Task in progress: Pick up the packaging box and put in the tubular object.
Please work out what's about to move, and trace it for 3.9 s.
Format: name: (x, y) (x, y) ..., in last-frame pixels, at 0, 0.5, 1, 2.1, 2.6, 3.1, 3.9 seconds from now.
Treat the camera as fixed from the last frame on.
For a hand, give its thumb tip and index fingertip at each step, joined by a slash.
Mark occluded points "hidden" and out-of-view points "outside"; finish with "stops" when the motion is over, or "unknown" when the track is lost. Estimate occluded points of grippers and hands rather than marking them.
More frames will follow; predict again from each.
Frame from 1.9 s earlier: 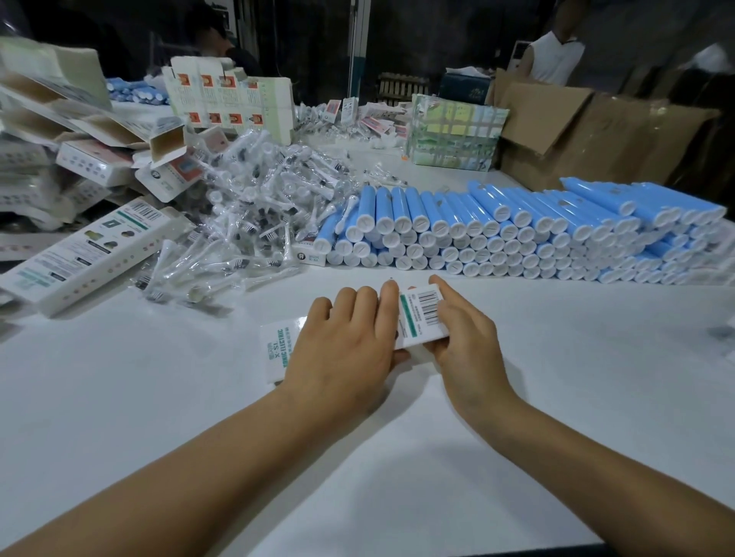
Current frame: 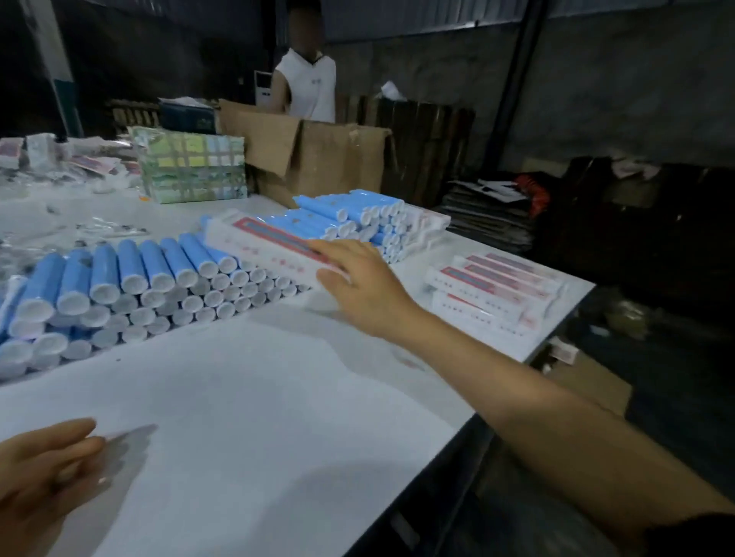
white printed packaging box: (276, 249) (518, 263) (524, 266) hidden hidden hidden hidden
white printed packaging box: hidden hidden hidden hidden hidden outside (84, 444)
right hand: (321, 269)/(309, 239) (532, 267)/(529, 255) (419, 218)/(413, 224) (191, 404)/(163, 414) (186, 408)/(158, 417) (183, 392)/(170, 394) (299, 189)/(302, 196)

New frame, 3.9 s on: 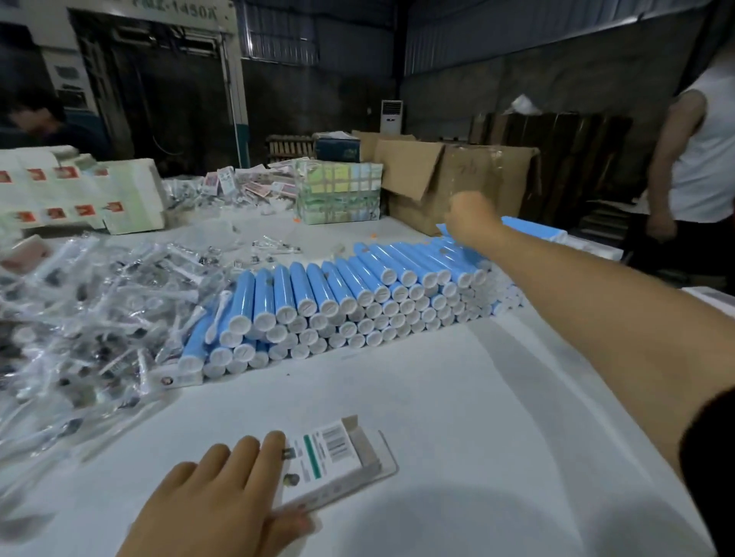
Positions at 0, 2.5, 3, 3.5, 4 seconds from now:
white printed packaging box: (287, 477) (260, 474) (263, 472) (249, 453) (247, 455)
plastic-wrapped brush head: hidden (102, 385) (359, 399) hidden hidden
left hand: (319, 491)/(267, 452) (285, 493)/(247, 417) (306, 508)/(266, 405) (296, 481)/(249, 402) (300, 477)/(245, 399)
right hand: (456, 218)/(456, 225) (101, 378)/(105, 384) (362, 400)/(348, 390) (384, 380)/(369, 364) (340, 424)/(324, 409)

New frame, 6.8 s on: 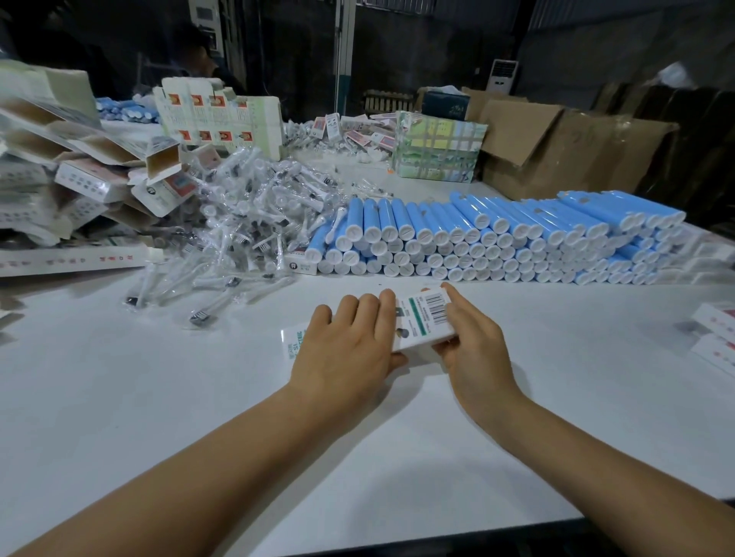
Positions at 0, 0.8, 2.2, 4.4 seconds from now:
white printed packaging box: (370, 328) (390, 271) outside hidden
left hand: (395, 357)/(367, 294) (410, 280)/(386, 247) (335, 402)/(355, 381) unknown
right hand: (443, 303)/(431, 282) (442, 298)/(428, 270) outside unknown

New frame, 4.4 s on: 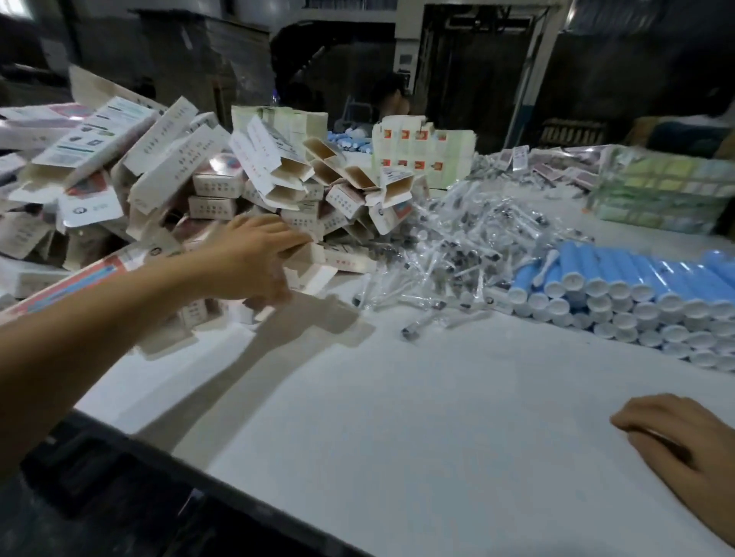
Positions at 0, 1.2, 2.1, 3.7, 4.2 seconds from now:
white printed packaging box: hidden (530, 393) (528, 388) (516, 386) (518, 375)
plastic-wrapped brush head: hidden hidden hidden (553, 235) (677, 360)

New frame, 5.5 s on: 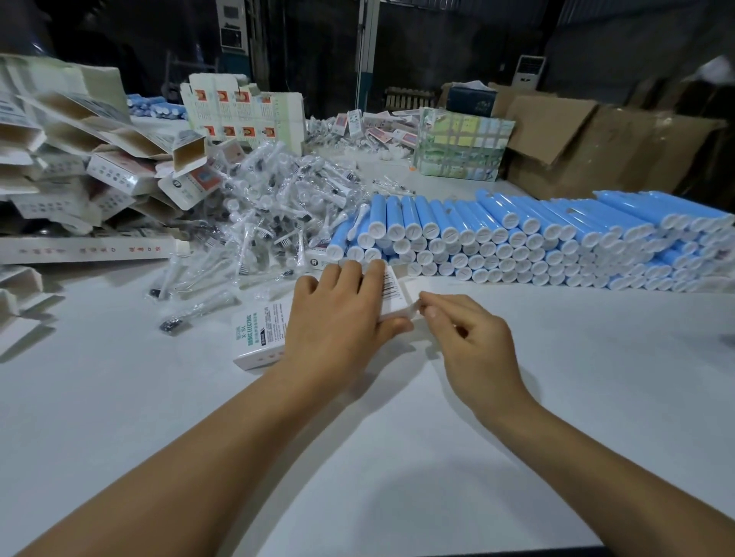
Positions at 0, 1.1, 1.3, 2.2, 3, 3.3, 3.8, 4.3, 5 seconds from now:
white printed packaging box: (322, 318) (338, 325) (345, 326) (355, 325) (361, 326) (381, 320) (383, 312) (384, 312) (389, 309)
left hand: (413, 317)/(375, 253) (428, 317)/(380, 269) (430, 330)/(386, 279) (424, 340)/(435, 271) (426, 348)/(403, 280) (422, 342)/(392, 282) (408, 340)/(380, 282) (399, 346)/(380, 284) (410, 340)/(383, 280)
right hand: (427, 311)/(415, 291) (475, 276)/(478, 264) (435, 279)/(398, 279) (448, 292)/(416, 281) (419, 311)/(414, 279) (439, 307)/(441, 281) (457, 287)/(431, 276) (464, 292)/(453, 269) (453, 295)/(462, 261)

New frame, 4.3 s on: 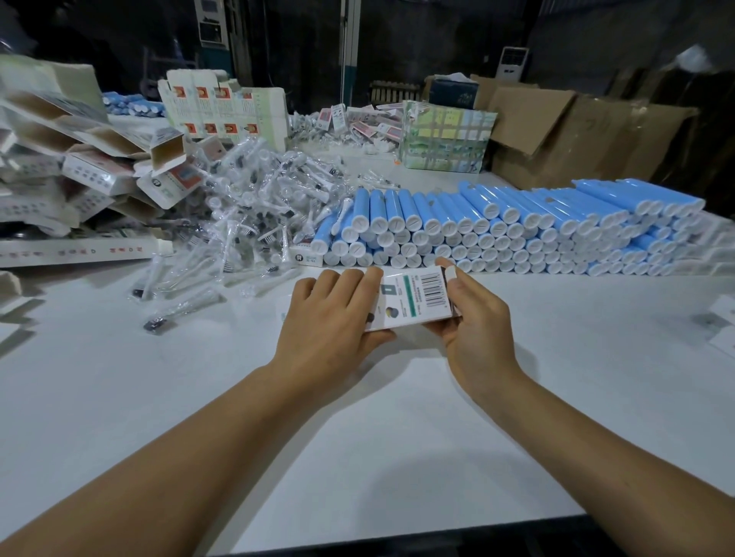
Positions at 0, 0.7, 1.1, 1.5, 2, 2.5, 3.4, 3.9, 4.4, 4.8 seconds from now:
white printed packaging box: (367, 303) (373, 301) (367, 305) (366, 305) (364, 303) (378, 295) (382, 270) outside outside outside
left hand: (384, 336)/(363, 277) (394, 329)/(366, 272) (391, 332)/(364, 277) (399, 323)/(365, 270) (391, 330)/(359, 275) (404, 311)/(369, 251) (365, 301)/(382, 279) unknown
right hand: (445, 282)/(433, 259) (435, 285)/(443, 251) (429, 293)/(435, 263) (425, 288)/(417, 270) (427, 290)/(425, 266) (438, 277)/(435, 249) (398, 304)/(397, 261) outside outside (468, 283)/(455, 282)

